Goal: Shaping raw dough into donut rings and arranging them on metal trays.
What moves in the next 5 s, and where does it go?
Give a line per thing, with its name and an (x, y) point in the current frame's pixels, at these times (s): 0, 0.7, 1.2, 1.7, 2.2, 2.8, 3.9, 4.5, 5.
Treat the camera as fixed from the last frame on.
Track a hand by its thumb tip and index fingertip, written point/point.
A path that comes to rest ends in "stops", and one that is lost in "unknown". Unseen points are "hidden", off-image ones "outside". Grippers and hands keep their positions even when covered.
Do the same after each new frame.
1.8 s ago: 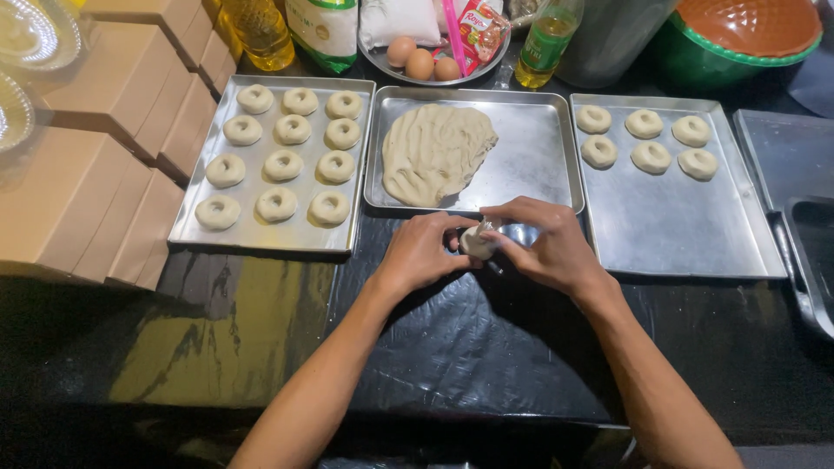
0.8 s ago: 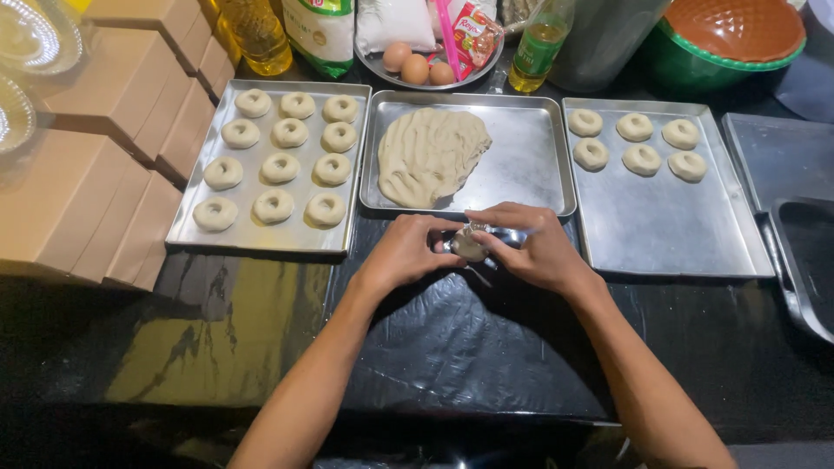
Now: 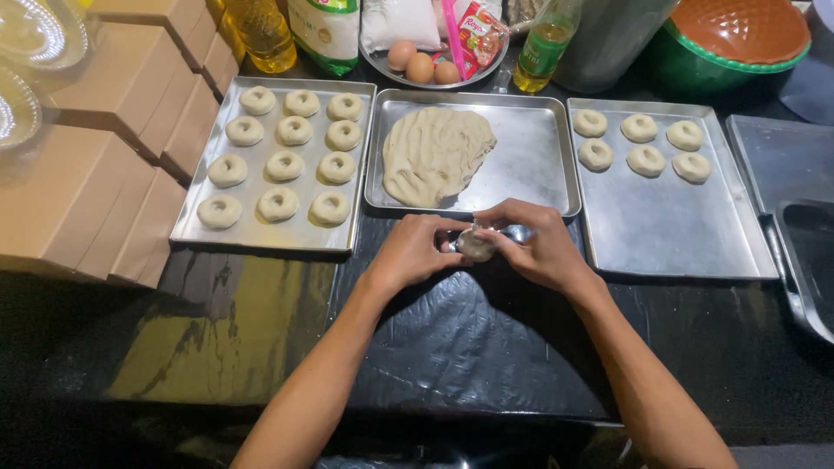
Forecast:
right hand: (483, 235)/(481, 219) (479, 234)/(491, 225) (483, 235)/(485, 219) (489, 240)/(479, 220) (483, 235)/(493, 221) (486, 230)/(498, 222) (508, 244)/(516, 237) (475, 264)/(461, 215) (474, 265)/(467, 220)

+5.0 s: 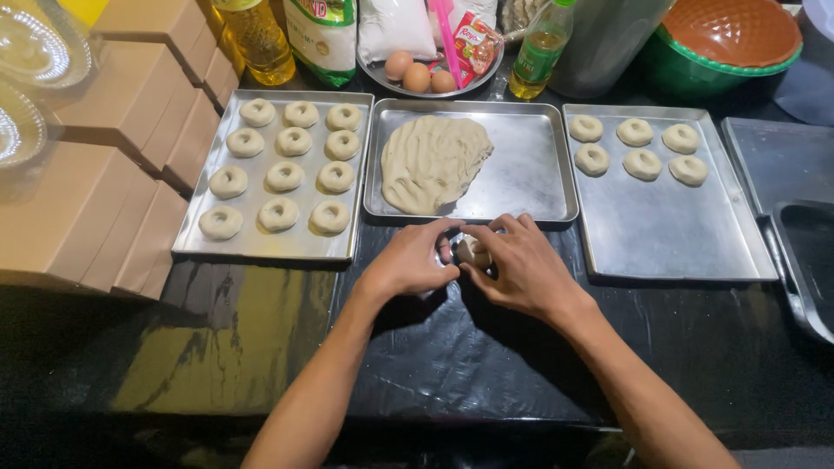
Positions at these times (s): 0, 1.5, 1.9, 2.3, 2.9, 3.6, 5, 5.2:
small piece of raw donut dough: (473, 251) (459, 243) (453, 238) (453, 240) (451, 238) (450, 239) (456, 247) (455, 250)
left hand: (453, 271)/(462, 226) (435, 203)/(478, 231) (425, 198)/(475, 217) (430, 200)/(471, 214) (432, 200)/(471, 217) (424, 198)/(466, 210) stops
right hand: (470, 270)/(462, 226) (468, 263)/(466, 239) (459, 268)/(464, 239) (456, 265)/(458, 246) (451, 264)/(457, 240) (462, 259)/(462, 224) (456, 281)/(451, 219) (459, 282)/(453, 228)

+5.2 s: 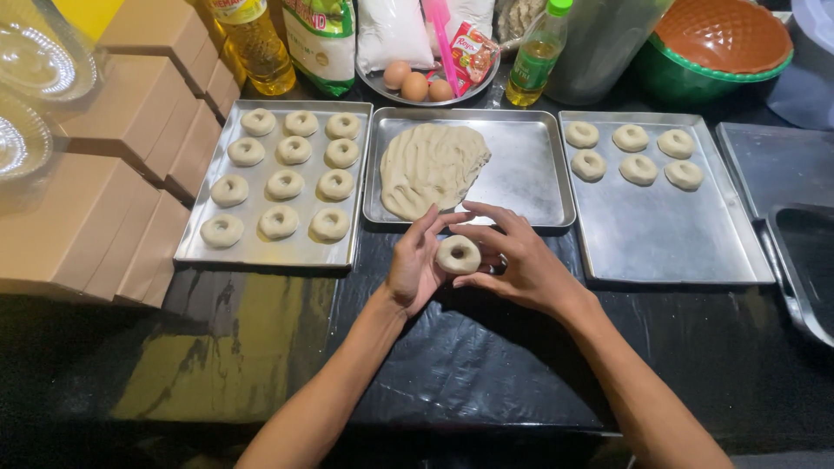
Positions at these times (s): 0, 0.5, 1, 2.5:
right hand: (461, 287)/(456, 234) (459, 275)/(453, 225) (460, 261)/(443, 224) (454, 264)/(458, 216)

